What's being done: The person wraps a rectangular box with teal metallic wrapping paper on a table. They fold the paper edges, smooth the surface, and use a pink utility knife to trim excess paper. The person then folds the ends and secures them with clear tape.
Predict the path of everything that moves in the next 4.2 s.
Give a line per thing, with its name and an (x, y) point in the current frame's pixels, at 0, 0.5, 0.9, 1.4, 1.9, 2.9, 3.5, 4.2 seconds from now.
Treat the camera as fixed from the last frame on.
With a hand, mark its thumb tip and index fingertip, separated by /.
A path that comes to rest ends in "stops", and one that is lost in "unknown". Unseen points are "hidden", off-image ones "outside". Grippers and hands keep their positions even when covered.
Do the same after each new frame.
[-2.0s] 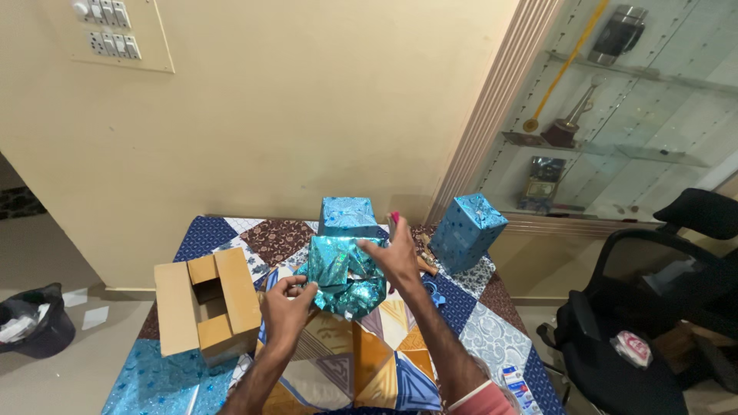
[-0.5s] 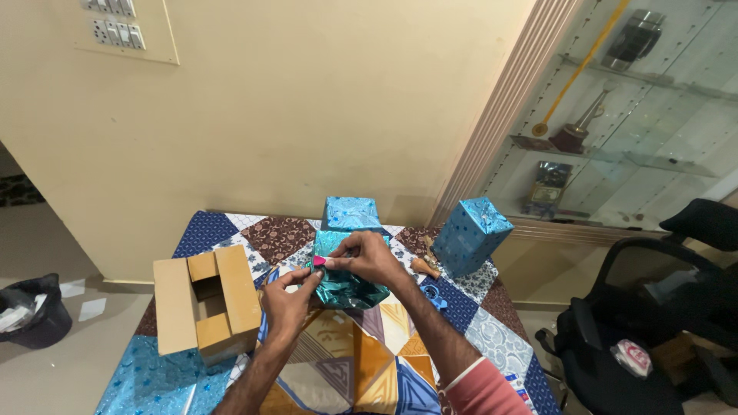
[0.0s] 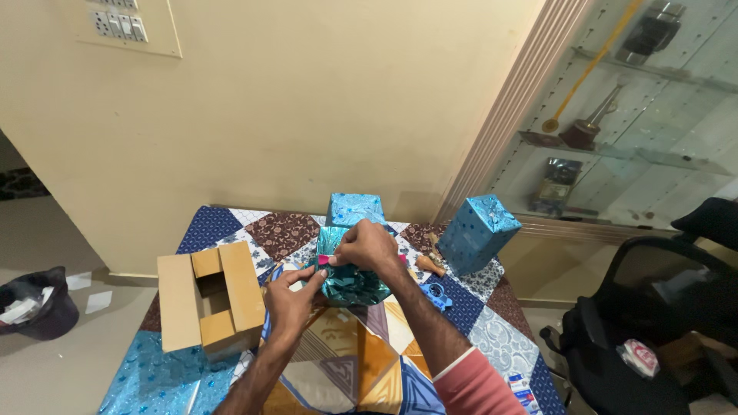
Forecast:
pink utility knife: (327, 261) (330, 253) (359, 256) (416, 267) (388, 313) (398, 305) (377, 312) (388, 293)
left hand: (324, 273)/(316, 268) (328, 267)/(317, 262) (328, 269)/(315, 263) (329, 286)/(339, 271) (336, 304)/(346, 293) (334, 309)/(342, 296) (339, 315)/(349, 292) (350, 312)/(349, 286)
right hand: (333, 262)/(341, 252) (335, 257)/(343, 247) (365, 259)/(368, 257) (395, 296)/(398, 271) (380, 322)/(368, 309) (368, 313)/(371, 304) (378, 313)/(370, 304) (373, 310)/(369, 271)

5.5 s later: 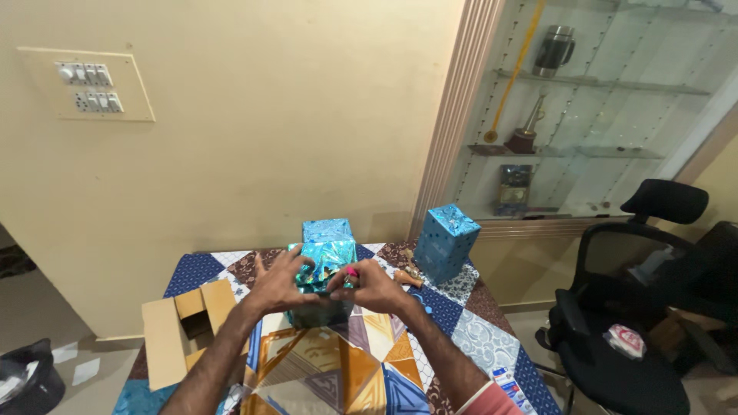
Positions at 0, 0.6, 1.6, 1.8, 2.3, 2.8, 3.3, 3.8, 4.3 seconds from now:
box wrapped in teal metallic paper: (322, 282) (329, 303) (330, 310) (332, 310) (331, 309) (329, 305) (327, 306) (321, 298) (333, 309)
pink utility knife: (351, 274) (346, 278) (360, 289) (360, 289) (373, 284) (378, 289) (375, 290) (374, 320) (369, 272)
left hand: (321, 306)/(311, 264) (323, 319)/(310, 271) (329, 309)/(324, 295) (334, 307)/(329, 296) (330, 301)/(326, 301) (334, 300)/(323, 279) (335, 301)/(322, 273) (336, 287)/(321, 268) (317, 287)/(308, 305)
right hand: (336, 297)/(331, 290) (337, 297)/(331, 290) (341, 310)/(343, 291) (344, 310)/(345, 292) (348, 306)/(359, 276) (349, 304)/(359, 274) (347, 303)/(358, 276) (356, 304)/(344, 315) (345, 277)/(349, 255)

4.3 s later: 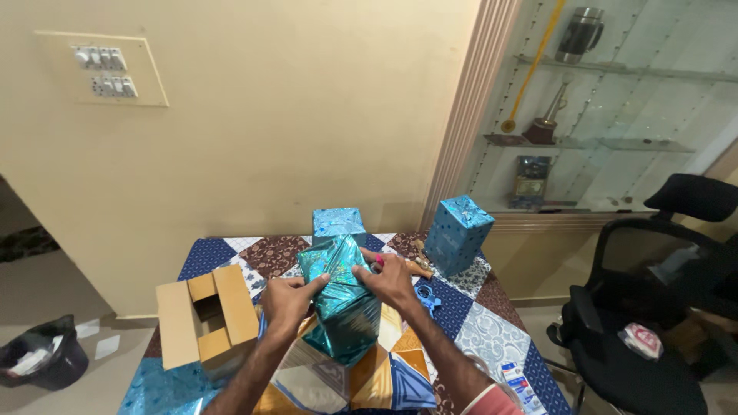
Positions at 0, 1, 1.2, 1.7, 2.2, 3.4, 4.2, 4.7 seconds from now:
box wrapped in teal metallic paper: (341, 300) (342, 289) (344, 289) (351, 282) (364, 279) (370, 277) (373, 284) (335, 294)
pink utility knife: (378, 264) (374, 250) (362, 247) (350, 251) (361, 249) (384, 244) (412, 307) (394, 316)
left hand: (326, 277)/(317, 295) (327, 285)/(303, 290) (321, 277)/(317, 282) (335, 265)/(319, 262) (350, 261)/(321, 260) (360, 254)/(335, 257) (384, 289)/(355, 254) (296, 291)/(273, 284)
right hand: (354, 268)/(359, 246) (355, 270)/(355, 246) (343, 267)/(354, 239) (350, 254)/(353, 249) (361, 250)/(367, 246) (393, 243)/(387, 250) (405, 322)/(402, 307) (385, 328)/(383, 317)

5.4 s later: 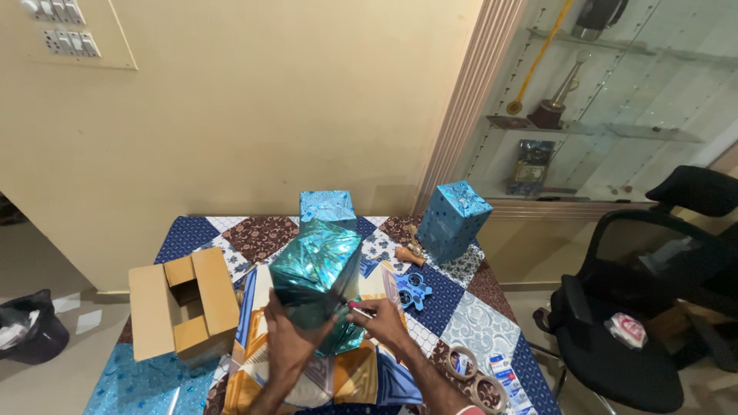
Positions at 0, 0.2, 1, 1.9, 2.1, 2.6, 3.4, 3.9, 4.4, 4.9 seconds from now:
box wrapped in teal metallic paper: (318, 282) (312, 284) (324, 318) (318, 315) (316, 319) (317, 314) (302, 296) stops
pink utility knife: (361, 310) (375, 294) (369, 314) (373, 310) (368, 315) (369, 323) stops
left hand: (336, 319)/(267, 291) (313, 297)/(261, 278) (306, 309)/(300, 305) (319, 378)/(290, 327) (306, 344)/(284, 355) (311, 347)/(292, 376) (302, 373)/(242, 317) (262, 367)/(250, 342) (282, 373)/(254, 354) (284, 381)/(264, 361)
right hand: (350, 316)/(353, 305) (362, 300)/(368, 301) (354, 319)/(359, 316) (379, 315)/(373, 304) (379, 329)/(367, 311) (365, 324)/(368, 320) (332, 373)/(350, 308) (354, 353)/(352, 328) (360, 358)/(359, 327) (347, 379)/(336, 363)

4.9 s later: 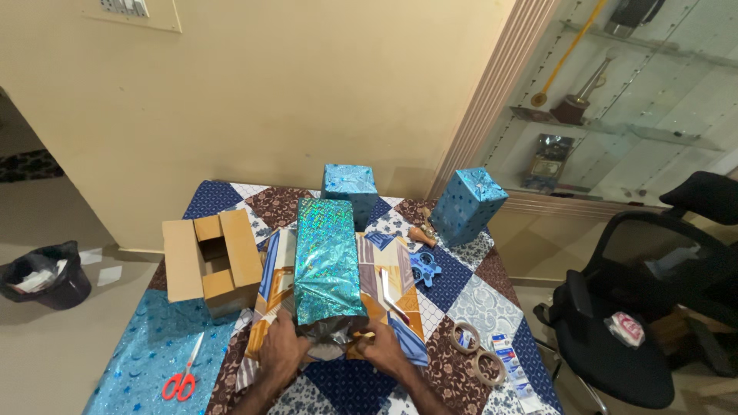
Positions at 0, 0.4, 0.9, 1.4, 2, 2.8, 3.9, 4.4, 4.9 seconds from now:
left hand: (307, 339)/(288, 320) (313, 318)/(310, 297) (312, 327)/(309, 314) (300, 295)/(290, 297) (305, 309)/(290, 291) (306, 316)/(281, 307) (308, 318)/(291, 310) (316, 334)/(301, 303) (317, 333)/(313, 319)
right hand: (363, 344)/(353, 329) (357, 334)/(365, 320) (374, 334)/(373, 334) (351, 305)/(361, 302) (351, 304)/(353, 301) (348, 309)/(345, 306) (346, 315)/(348, 314) (327, 327)/(341, 301) (339, 331)/(333, 313)

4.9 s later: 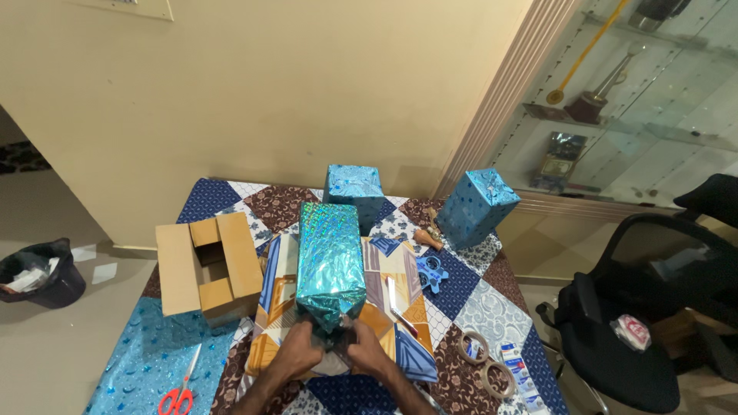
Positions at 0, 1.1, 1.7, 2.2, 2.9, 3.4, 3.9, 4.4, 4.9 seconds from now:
left hand: (320, 345)/(316, 329) (310, 298)/(318, 314) (317, 312)/(302, 305) (315, 323)/(313, 322) (299, 321)/(305, 328) (298, 318)/(297, 327) (307, 309)/(298, 308) (307, 320)/(297, 318) (308, 325)/(305, 313)
right hand: (344, 344)/(337, 324) (364, 298)/(350, 307) (354, 309)/(356, 305) (348, 333)/(354, 310) (365, 332)/(369, 324) (354, 346)/(364, 346) (350, 311)/(354, 314) (356, 316)/(358, 316) (358, 316)/(356, 314)

